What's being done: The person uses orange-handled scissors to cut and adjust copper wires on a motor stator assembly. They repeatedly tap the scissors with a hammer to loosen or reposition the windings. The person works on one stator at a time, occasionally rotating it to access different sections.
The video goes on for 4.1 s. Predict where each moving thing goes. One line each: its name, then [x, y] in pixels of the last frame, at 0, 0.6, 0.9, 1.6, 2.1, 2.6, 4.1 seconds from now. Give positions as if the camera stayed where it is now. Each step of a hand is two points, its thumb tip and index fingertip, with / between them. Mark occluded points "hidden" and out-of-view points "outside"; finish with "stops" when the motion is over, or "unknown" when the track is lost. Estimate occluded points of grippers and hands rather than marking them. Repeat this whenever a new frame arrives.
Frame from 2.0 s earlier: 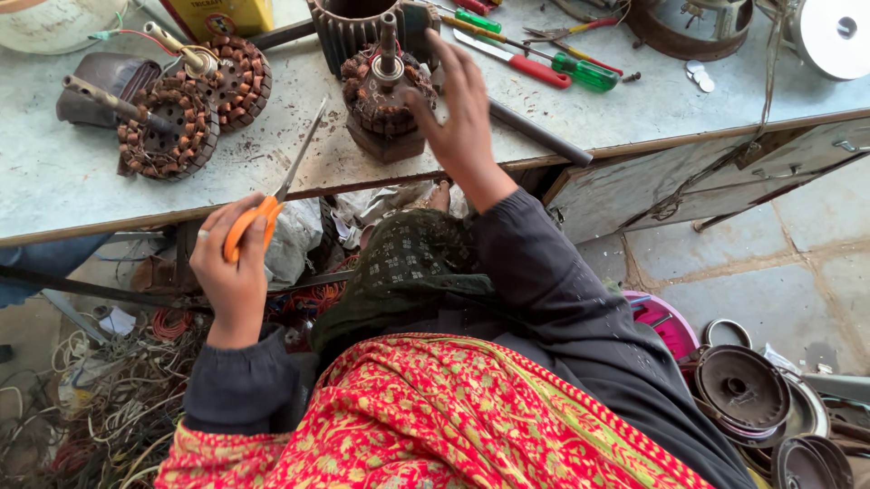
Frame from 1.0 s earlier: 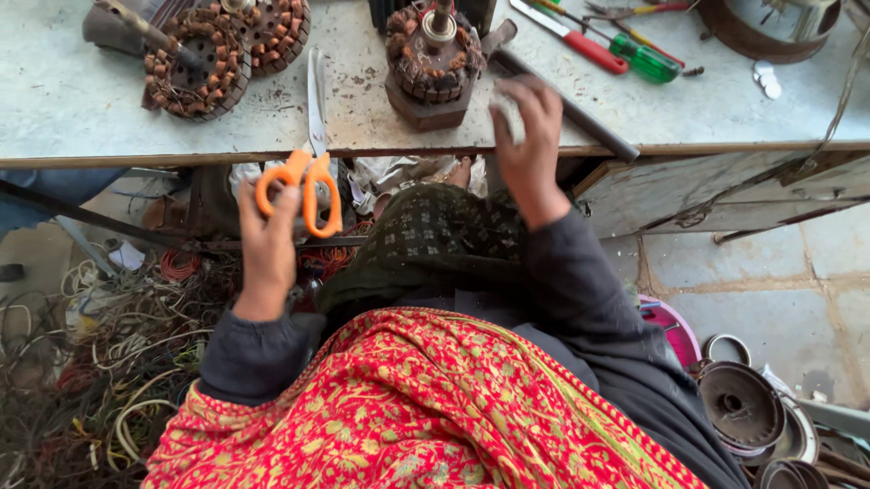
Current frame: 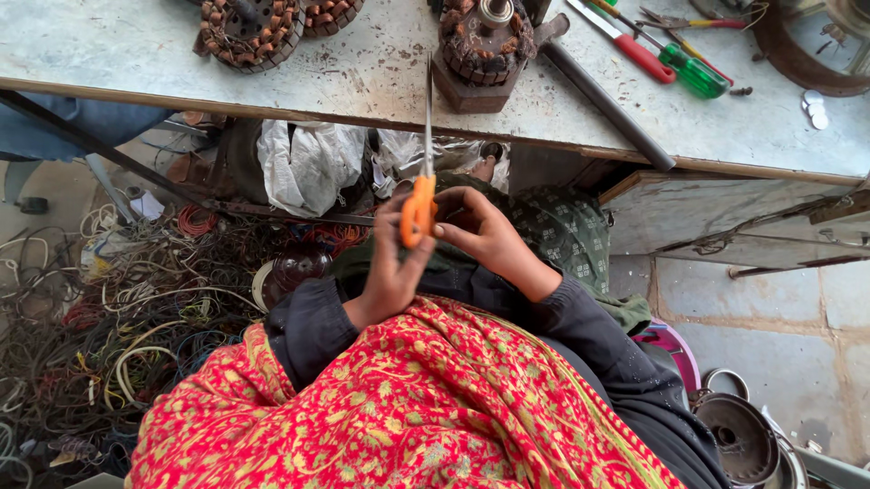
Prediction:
orange-handled scissors: [427, 174] [373, 179] [367, 147] [343, 95] [356, 94] [352, 95] [363, 98]
left hand: [428, 240]/[416, 220] [291, 232]/[300, 200] [294, 203]/[293, 178] [280, 128]/[278, 107] [327, 161]/[323, 134] [307, 158]/[312, 136] [282, 135]/[306, 126]
right hand: [437, 229]/[438, 198] [481, 90]/outside [474, 78]/[512, 10] [470, 74]/[509, 8] outside outside outside

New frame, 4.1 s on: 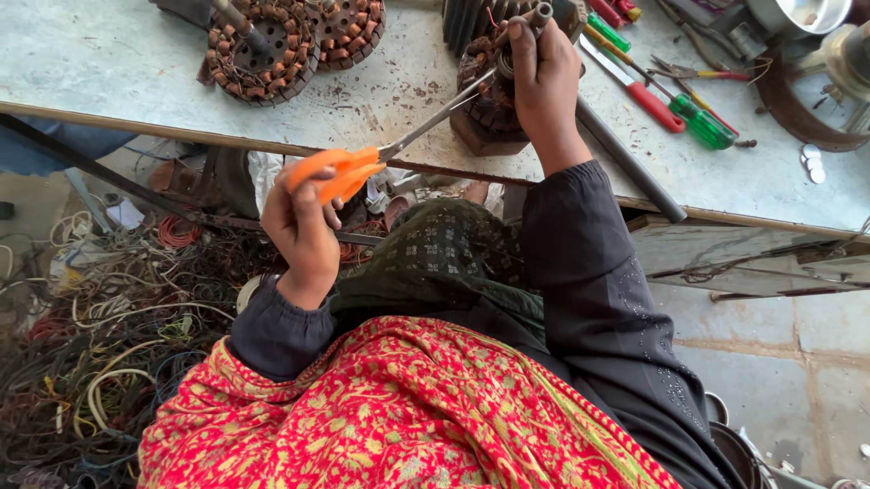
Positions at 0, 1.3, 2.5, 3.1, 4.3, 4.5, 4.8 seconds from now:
orange-handled scissors: [386, 153] [387, 154] [380, 138] [376, 134] [383, 133] [382, 135] [376, 131]
hammer with dark metal handle: [616, 149] [616, 149] [591, 136] [571, 130] [535, 109] [692, 109] [549, 88]
left hand: [303, 189]/[325, 176] [295, 163]/[312, 162] [306, 136]/[314, 162] [305, 125]/[309, 156] [310, 132]/[311, 153] [311, 142]/[310, 152] [305, 123]/[304, 148]
right hand: [519, 24]/[516, 32] [515, 28]/[512, 32] [587, 169]/[616, 139] [572, 197]/[603, 149] [537, 171]/[549, 113] [632, 159]/[662, 105] [566, 164]/[583, 113]

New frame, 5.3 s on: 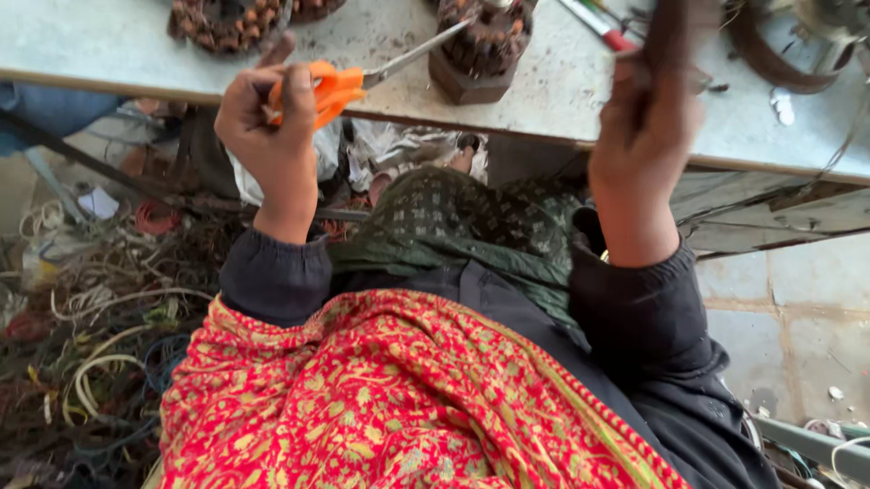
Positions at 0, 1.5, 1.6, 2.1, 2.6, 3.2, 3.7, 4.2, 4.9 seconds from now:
orange-handled scissors: [370, 79] [374, 79] [372, 82] [375, 78] [410, 103] [376, 87] [364, 98] [375, 118] [402, 129]
hammer with dark metal handle: [666, 41] [520, 48] [587, 31] [623, 43] [538, 69] [588, 74] [607, 96] stops
copper-wound stator with shaft and bearing: [484, 30] [484, 30] [484, 30] [484, 30] [484, 30] [484, 30] [482, 16] [469, 11] [476, 14]
left hand: [296, 79]/[294, 101] [303, 83]/[293, 103] [304, 86]/[296, 108] [306, 88]/[299, 107] [424, 179]/[387, 175] [314, 92]/[329, 111] [250, 87]/[286, 118] [282, 119]/[310, 153] [338, 175]/[356, 198]
right hand: [612, 77]/[628, 29] [538, 103]/[542, 43] [576, 91]/[591, 38] [585, 91]/[605, 44] [538, 113]/[558, 49] [589, 96]/[600, 59] outside outside outside

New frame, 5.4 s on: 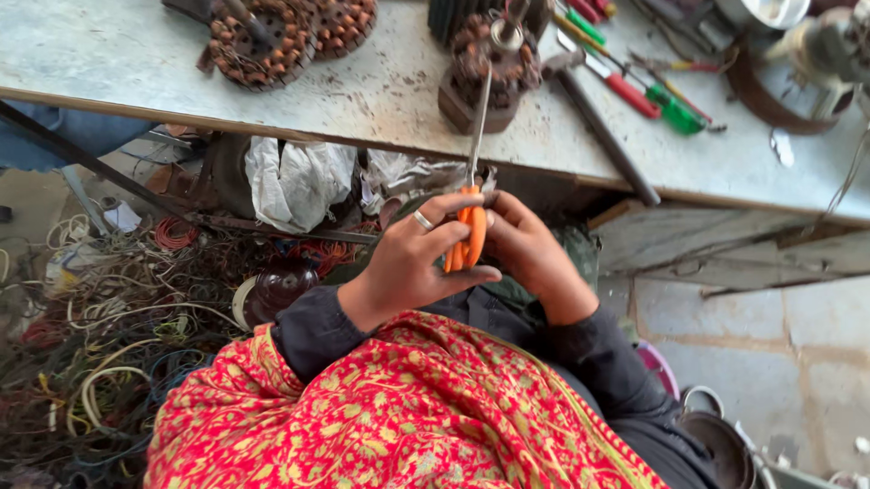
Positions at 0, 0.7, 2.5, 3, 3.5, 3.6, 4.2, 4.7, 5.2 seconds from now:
orange-handled scissors: [470, 181] [503, 190] [527, 173] [535, 168] [545, 168] [545, 166] [487, 166] [469, 146] [423, 134]
copper-wound stator with shaft and bearing: [495, 60] [503, 64] [512, 73] [514, 72] [518, 70] [518, 67] [502, 68] stops
left hand: [494, 277]/[466, 235] [551, 40]/[511, 9] [548, 31]/[523, 17] [544, 25]/[520, 19] [551, 28]/[528, 15] [549, 37]/[527, 6] [518, 284]/[498, 188] [467, 214]/[468, 179] [406, 170]/[402, 154]
right hand: [490, 216]/[472, 204] [505, 220]/[493, 220] [537, 190]/[527, 205] [537, 192]/[543, 205] [539, 196]/[550, 214] [537, 197]/[543, 207] [486, 194]/[484, 151] [598, 154]/[630, 123] [590, 168]/[602, 153]

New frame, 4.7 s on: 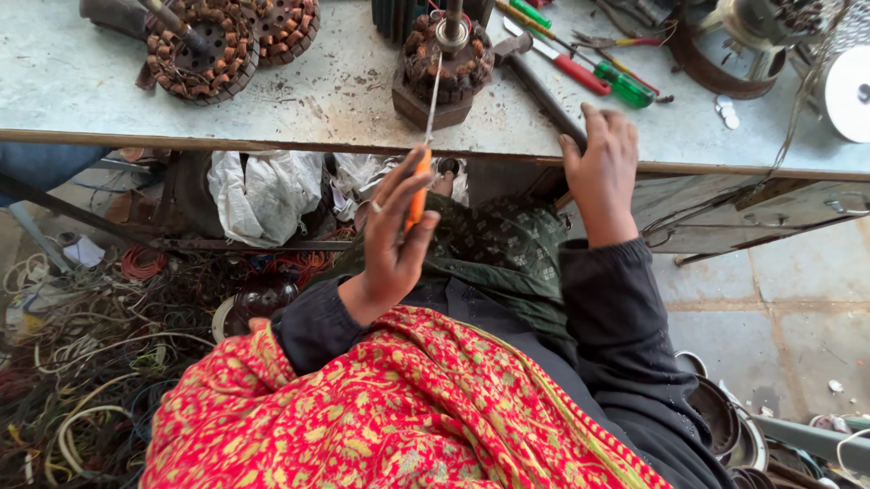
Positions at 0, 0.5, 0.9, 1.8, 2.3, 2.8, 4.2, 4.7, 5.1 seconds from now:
orange-handled scissors: [427, 144] [380, 138] [378, 125] [384, 126] [382, 141] [370, 135] [377, 146] [383, 159] [371, 207]
hammer with dark metal handle: [555, 106] [539, 109] [499, 101] [483, 94] [479, 107] [552, 120] [563, 128] stops
copper-wound stator with shaft and bearing: [447, 60] [447, 60] [447, 60] [447, 60] [447, 60] [447, 60] [427, 62] [427, 62] [440, 63]
left hand: [434, 212]/[430, 177] [368, 175]/[362, 160] [345, 158]/[349, 145] [358, 166]/[367, 155] [351, 166]/[355, 138] [295, 138]/[329, 120] [311, 167]/[332, 149] [365, 199]/[369, 173] [303, 252]/[316, 222]
right hand: [557, 136]/[583, 102] [552, 151]/[561, 135] [518, 169]/[526, 119] [512, 157]/[505, 105] [515, 166]/[513, 120] [569, 164]/[572, 126] [449, 10]/outside [444, 18]/[449, 17] [457, 12]/[460, 8]

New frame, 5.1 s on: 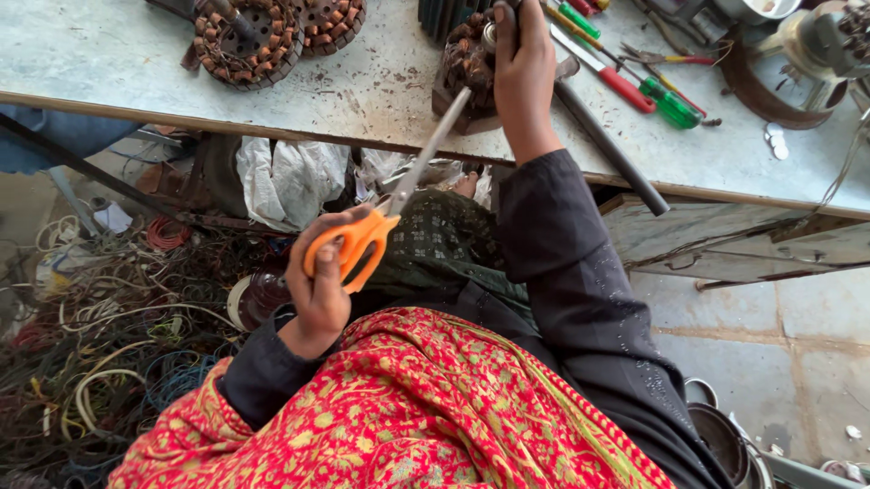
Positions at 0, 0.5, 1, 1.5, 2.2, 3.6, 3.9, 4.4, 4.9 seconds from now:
orange-handled scissors: [396, 204] [401, 194] [486, 199] [536, 213] [512, 187] [553, 213] [563, 205] [550, 221] [545, 212]
copper-wound stator with shaft and bearing: [477, 61] [481, 66] [481, 66] [481, 66] [479, 65] [479, 77] [483, 78] stops
left hand: [324, 244]/[340, 214] [354, 264]/[354, 233] [510, 322]/[508, 281] [472, 68]/outside [496, 16]/[501, 35] [497, 43]/[504, 39] [504, 43]/[506, 43] [489, 24]/[472, 30] [499, 41]/[503, 7]
right hand: [501, 10]/[504, 6] [474, 204]/[473, 182] [476, 283]/[484, 215] [545, 260]/[535, 217] [505, 235]/[520, 190] [562, 255]/[551, 215] [569, 253]/[566, 206] [552, 271]/[556, 218] [548, 268]/[565, 203]

